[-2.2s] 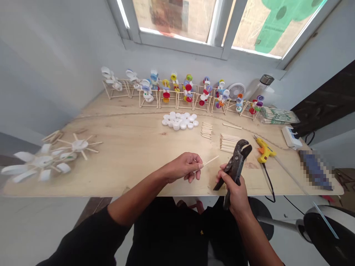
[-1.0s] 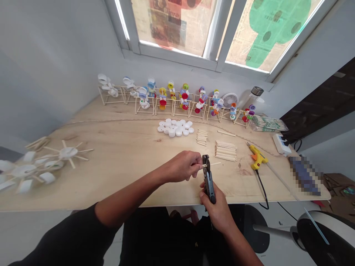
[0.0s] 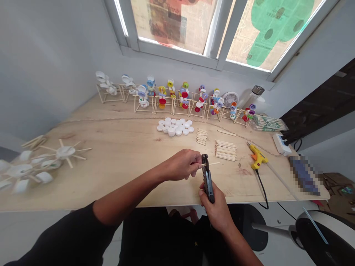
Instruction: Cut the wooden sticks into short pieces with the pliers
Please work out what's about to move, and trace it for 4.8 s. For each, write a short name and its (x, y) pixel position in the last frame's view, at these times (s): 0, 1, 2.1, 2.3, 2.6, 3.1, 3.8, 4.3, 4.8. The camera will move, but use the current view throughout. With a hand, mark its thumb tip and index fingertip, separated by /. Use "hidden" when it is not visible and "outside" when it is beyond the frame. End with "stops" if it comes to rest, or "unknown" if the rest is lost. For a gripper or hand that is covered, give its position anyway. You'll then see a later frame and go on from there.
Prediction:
black cutting pliers: (208, 181) (202, 174) (202, 173) (204, 174) (202, 176) (205, 178) (205, 181) stops
thin wooden stick: (210, 164) (202, 158) (202, 158) (203, 159) (202, 161) (204, 162) (204, 164) (207, 166) (208, 167)
left hand: (202, 167)/(200, 171) (196, 159)/(194, 164) (194, 155)/(190, 157) (195, 157)/(193, 159) (200, 165)/(198, 165) (198, 166)/(199, 166) (197, 167)/(198, 167) (199, 170)/(200, 170) (199, 171)/(201, 172)
right hand: (201, 192)/(200, 190) (198, 184)/(197, 187) (198, 184)/(199, 186) (199, 185)/(198, 187) (198, 188)/(198, 189) (199, 192)/(199, 193) (200, 196)/(198, 194) stops

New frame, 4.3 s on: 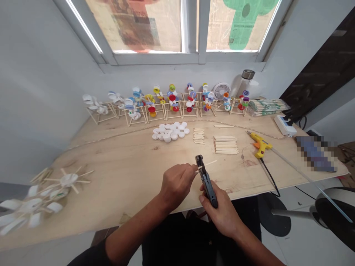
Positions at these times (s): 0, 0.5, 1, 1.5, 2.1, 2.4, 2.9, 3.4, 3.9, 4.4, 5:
black cutting pliers: (207, 183) (208, 183) (208, 181) (207, 181) (205, 180) (204, 177) stops
thin wooden stick: (203, 166) (204, 167) (205, 166) (204, 167) (202, 164) (201, 161) (200, 159) (199, 162) stops
left hand: (195, 173)/(197, 172) (195, 174)/(198, 174) (196, 172)/(197, 175) (196, 172)/(197, 174) (195, 170)/(196, 171) (194, 166)/(195, 167) (192, 163)/(195, 163) (194, 168)/(196, 167) (194, 165)/(192, 171) (194, 161)/(190, 168) (193, 167)/(194, 169)
right hand: (203, 197)/(201, 193) (203, 197)/(201, 191) (204, 195)/(201, 189) (205, 194)/(204, 189) (204, 191)/(204, 190) (203, 188)/(204, 188) (202, 185)/(203, 187) (203, 189)/(203, 188) stops

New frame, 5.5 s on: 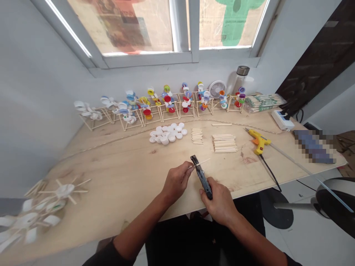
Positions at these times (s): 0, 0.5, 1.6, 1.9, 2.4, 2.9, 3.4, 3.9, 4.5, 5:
black cutting pliers: (202, 178) (202, 179) (202, 178) (203, 177) (202, 176) (198, 175) (214, 171) (219, 173) stops
thin wooden stick: (197, 164) (198, 164) (198, 164) (198, 164) (197, 161) (186, 163) (202, 162) hidden hidden (197, 144)
left hand: (192, 170)/(194, 173) (195, 167)/(191, 175) (191, 171)/(193, 169) (193, 169)/(194, 173) (195, 164)/(194, 172) (188, 163)/(188, 168) (203, 162)/(203, 166) (208, 164)/(206, 163) (207, 164)/(207, 164) (198, 146)/(198, 146)
right hand: (203, 191)/(205, 191) (203, 191)/(205, 191) (203, 191)/(204, 190) (203, 190)/(204, 190) (203, 189)/(204, 189) (203, 185)/(204, 186) (209, 184)/(208, 184) (212, 184)/(211, 184) stops

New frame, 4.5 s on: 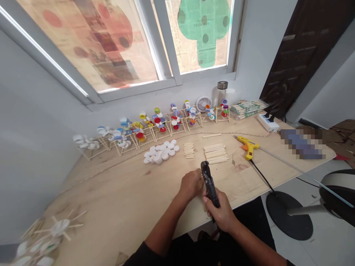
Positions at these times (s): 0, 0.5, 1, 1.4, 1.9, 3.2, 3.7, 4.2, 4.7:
black cutting pliers: (210, 185) (209, 185) (209, 185) (209, 185) (209, 187) (210, 194) stops
left hand: (200, 177)/(200, 177) (190, 160)/(190, 160) (192, 168)/(193, 169) (188, 161)/(190, 164) (189, 164)/(192, 164) (172, 162)/(177, 164) (174, 163)/(178, 165) (174, 163)/(178, 166) (170, 163)/(175, 162)
right hand: (204, 198)/(204, 198) (203, 198)/(203, 199) (203, 198)/(203, 199) (202, 198)/(202, 199) (202, 199)/(203, 199) (203, 205)/(203, 201) stops

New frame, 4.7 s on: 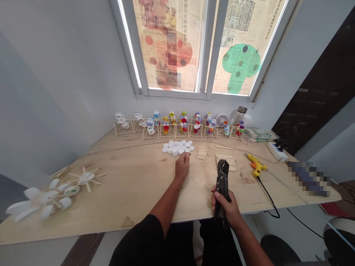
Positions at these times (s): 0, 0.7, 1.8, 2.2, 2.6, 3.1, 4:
black cutting pliers: (222, 185) (240, 153) (213, 142) (212, 144) (208, 148) (206, 148) (211, 147)
thin wooden stick: hidden (224, 157) (202, 152) (202, 155) (199, 154) (199, 154) (203, 149)
left hand: (188, 155)/(191, 157) (220, 161)/(220, 159) (202, 154)/(197, 159) (199, 154)/(199, 160) (199, 155)/(199, 165) (198, 156)/(196, 167) (193, 152)/(193, 160)
right hand: (216, 192)/(213, 191) (233, 154)/(231, 154) (205, 145)/(206, 144) (204, 148)/(205, 147) (199, 152)/(200, 150) (197, 154)/(198, 152) (201, 150)/(202, 148)

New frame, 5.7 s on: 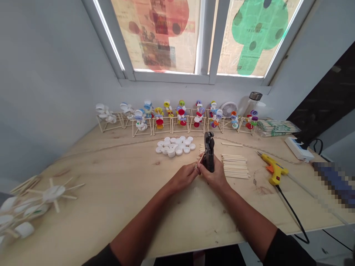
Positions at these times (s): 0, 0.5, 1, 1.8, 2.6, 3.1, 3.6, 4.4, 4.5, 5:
black cutting pliers: (209, 153) (207, 149) (208, 152) (213, 151) (211, 151) (212, 152) (208, 155) (200, 161) stops
thin wooden stick: (200, 160) (200, 159) (201, 158) (203, 158) (201, 160) (201, 159) (189, 146) (186, 151) stops
left hand: (202, 168)/(201, 175) (199, 169)/(201, 170) (199, 170)/(201, 164) (201, 166)/(201, 170) (200, 167)/(199, 171) (199, 166)/(197, 171) (188, 156)/(187, 158) (187, 155)/(185, 159) (187, 156)/(184, 160) (185, 157)/(182, 160)
right hand: (199, 164)/(200, 157) (198, 164)/(199, 158) (198, 163)/(199, 158) (202, 161)/(203, 155) (201, 162)/(202, 158) (201, 161)/(203, 156) (200, 163)/(200, 158) (196, 172)/(194, 168) stops

